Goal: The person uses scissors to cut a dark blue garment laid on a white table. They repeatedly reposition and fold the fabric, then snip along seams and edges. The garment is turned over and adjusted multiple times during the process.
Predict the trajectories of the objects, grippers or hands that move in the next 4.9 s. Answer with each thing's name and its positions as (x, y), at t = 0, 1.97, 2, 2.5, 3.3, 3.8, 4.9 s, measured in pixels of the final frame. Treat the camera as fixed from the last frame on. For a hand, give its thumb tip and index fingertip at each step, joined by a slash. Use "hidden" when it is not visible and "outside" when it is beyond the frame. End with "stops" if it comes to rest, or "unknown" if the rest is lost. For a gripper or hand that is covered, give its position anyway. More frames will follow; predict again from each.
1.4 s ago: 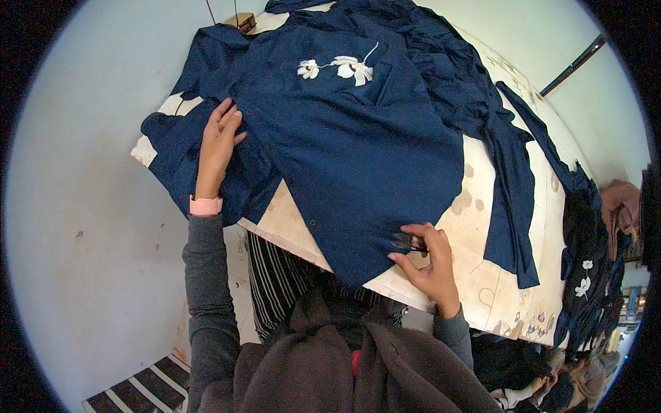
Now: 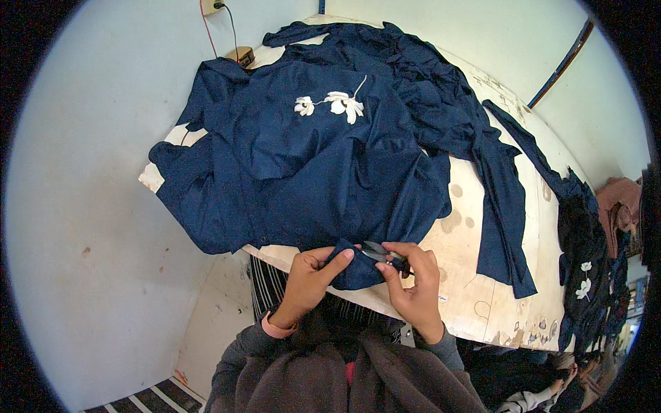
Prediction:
navy shirt with white flower embroidery: (320, 176) (308, 177) (307, 179) (355, 203) (355, 227) (351, 215) (343, 232)
black thread snips: (386, 257) (540, 327) (527, 326) hidden hidden (427, 258) (363, 323)
left hand: (348, 254)/(356, 251) (342, 270)/(361, 245) (342, 272)/(362, 246) (313, 220)/(311, 188) (246, 174)/(252, 146) (354, 253)/(369, 234) (318, 280)/(309, 278)
right hand: (381, 265)/(387, 248) (503, 317)/(538, 280) (497, 328)/(543, 276) (574, 293)/(571, 286) (571, 208)/(579, 202) (407, 266)/(412, 221) (347, 324)/(346, 308)

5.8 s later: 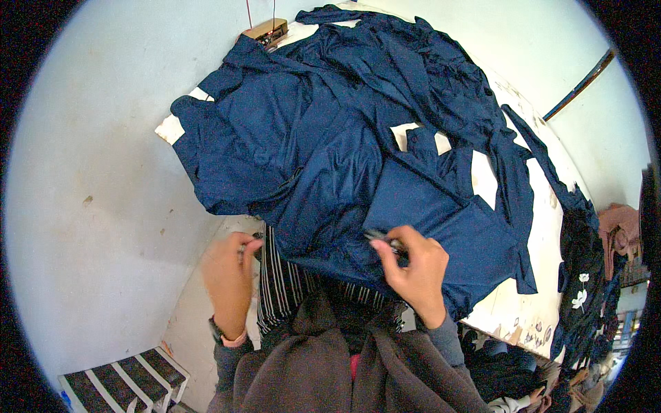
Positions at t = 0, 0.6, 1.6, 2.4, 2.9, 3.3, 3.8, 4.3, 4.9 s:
navy shirt with white flower embroidery: (351, 201) (360, 202) (361, 194) (350, 195) (348, 189) (347, 187) (352, 186) (350, 180) (355, 170)
black thread snips: (386, 242) (392, 252) (361, 234) (374, 245) (396, 216) (415, 190) (374, 170) (342, 202) (348, 229)
left hand: (262, 243)/(256, 238) (344, 256)/(335, 251) (321, 232)/(320, 211) (269, 187)/(276, 185) (272, 193)/(280, 182) (203, 219)/(174, 202) (311, 214)/(303, 186) (297, 225)/(285, 199) (315, 229)/(296, 190)
right hand: (372, 243)/(388, 241) (381, 257)/(394, 249) (344, 241)/(353, 224) (358, 250)/(364, 236) (313, 219)/(316, 210) (397, 193)/(409, 176) (353, 172)/(354, 174) (343, 197)/(339, 179) (351, 221)/(333, 211)

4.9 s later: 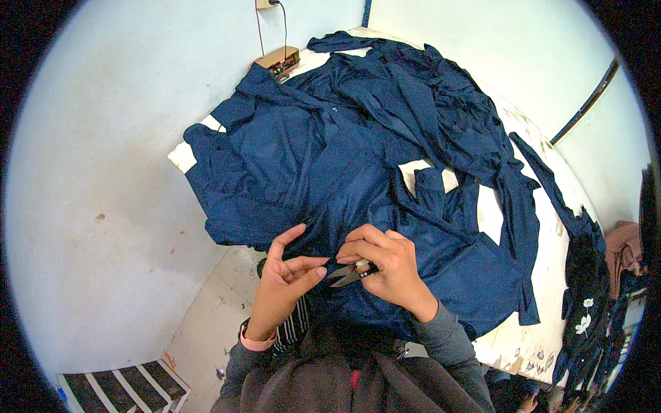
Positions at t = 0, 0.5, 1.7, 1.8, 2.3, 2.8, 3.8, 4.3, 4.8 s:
navy shirt with white flower embroidery: (362, 217) (364, 229) (364, 228) (363, 222) (373, 222) (372, 221) (371, 234) (369, 228) (396, 240)
black thread snips: (353, 272) (359, 315) (382, 242) (377, 250) (393, 252) (381, 269) (451, 241) (407, 297) hidden
left hand: (322, 271)/(305, 231) (318, 266)/(315, 258) (289, 253)/(268, 228) (338, 254)/(329, 233) (340, 267)/(351, 263) (346, 256)/(342, 248) (322, 285)/(321, 269) (259, 254)/(268, 231) (187, 224)/(184, 198)
right hand: (356, 263)/(340, 255) (368, 317)/(351, 304) (370, 252)/(377, 232) (372, 252)/(372, 237) (363, 259)/(360, 236) (366, 258)/(367, 249) (442, 236)/(446, 226) (417, 299)/(415, 279) (615, 236)/(625, 233)

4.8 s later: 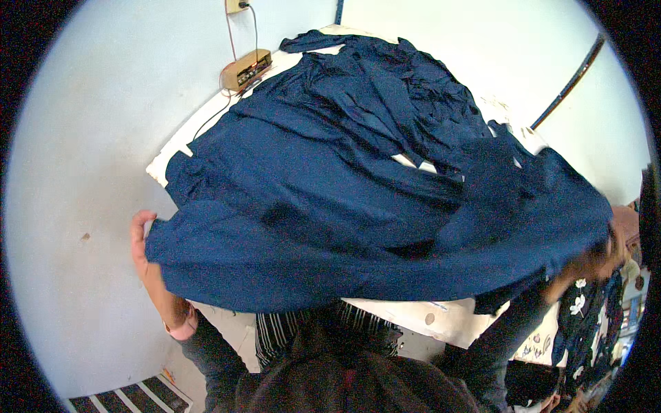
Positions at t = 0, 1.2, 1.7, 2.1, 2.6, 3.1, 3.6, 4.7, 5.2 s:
navy shirt with white flower embroidery: (372, 243) (367, 225) (346, 224) (352, 223) (354, 220) (355, 221) (356, 223) (367, 214) (370, 222)
black thread snips: hidden (401, 278) (397, 266) (349, 261) (349, 260) (356, 264) (385, 273) (345, 250) (351, 303)
left hand: (168, 239)/(163, 213) (295, 267)/(278, 249) (294, 273)/(279, 249) (312, 276)/(294, 250) (311, 272)/(289, 247) (302, 257)/(285, 235) (310, 265)/(292, 238) (312, 269)/(315, 231) (218, 281)/(177, 264)
right hand: (603, 219)/(613, 215) (411, 284)/(392, 256) (411, 273)/(393, 255) (313, 266)/(314, 250) (331, 267)/(344, 257) (330, 274)/(335, 246) (350, 269)/(354, 267) (319, 258)/(328, 245) (355, 290)/(352, 285)

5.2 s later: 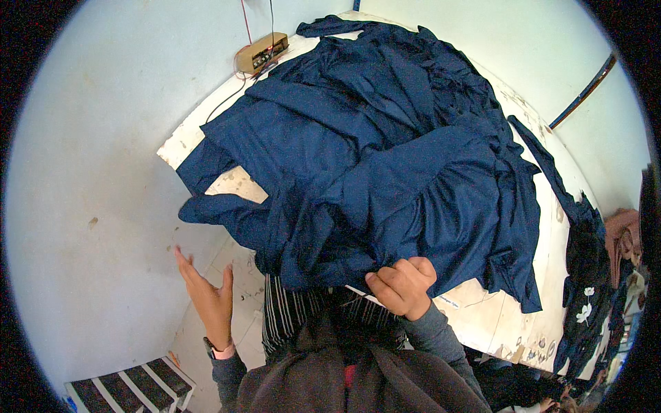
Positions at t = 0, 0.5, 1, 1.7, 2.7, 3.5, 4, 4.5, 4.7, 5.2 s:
navy shirt with white flower embroidery: (387, 212) (397, 220) (397, 221) (395, 225) (399, 228) (409, 216) (404, 242) (399, 238) stops
black thread snips: (364, 295) (365, 307) (366, 315) (367, 313) (388, 297) (348, 239) (400, 198) (322, 194) (329, 189) (349, 173)
left hand: (226, 267)/(185, 248) (283, 227)/(272, 207) (317, 213)/(308, 205) (308, 247)/(304, 240) (293, 223)/(283, 218) (317, 247)/(316, 233) (310, 258)/(317, 229) (305, 270)/(306, 227) (306, 267)/(307, 226) (315, 219)/(312, 196)
right hand: (368, 282)/(365, 277) (363, 299)/(365, 299) (376, 316)/(368, 306) (373, 313)/(368, 305) (367, 312)/(367, 289) (333, 241)/(342, 230) (372, 199)/(379, 181) (321, 206)/(306, 198) (325, 206)/(310, 199) (335, 188)/(332, 174)

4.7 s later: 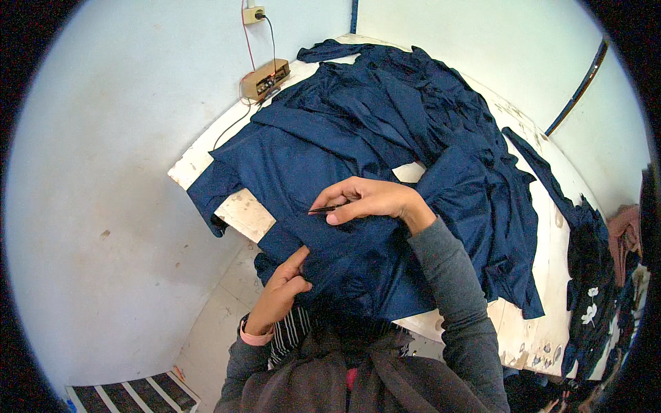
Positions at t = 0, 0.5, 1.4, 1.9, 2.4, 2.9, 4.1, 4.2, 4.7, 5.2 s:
navy shirt with white flower embroidery: (398, 253) (395, 252) (401, 258) (401, 260) (401, 263) (397, 270) (406, 229) (409, 230) (403, 240) (397, 248)
black thread snips: (329, 209) (346, 193) (379, 211) (371, 211) (368, 210) (379, 220) (366, 285) (370, 286) hidden hidden
left hand: (309, 280)/(310, 243) (317, 235)/(314, 215) (313, 227)/(313, 207) (313, 227)/(315, 212) (313, 228)/(315, 210) (310, 226)/(313, 209) (293, 239)/(293, 245) (296, 238)/(297, 244) (243, 214)/(240, 198) (195, 220)/(191, 198)
right hand: (326, 224)/(313, 217) (335, 207)/(332, 194) (368, 223)/(373, 207) (360, 224)/(363, 212) (354, 221)/(355, 210) (364, 231)/(365, 218) (382, 264)/(379, 272) (385, 266)/(385, 275) (389, 284)/(393, 289) (372, 310)/(379, 310)

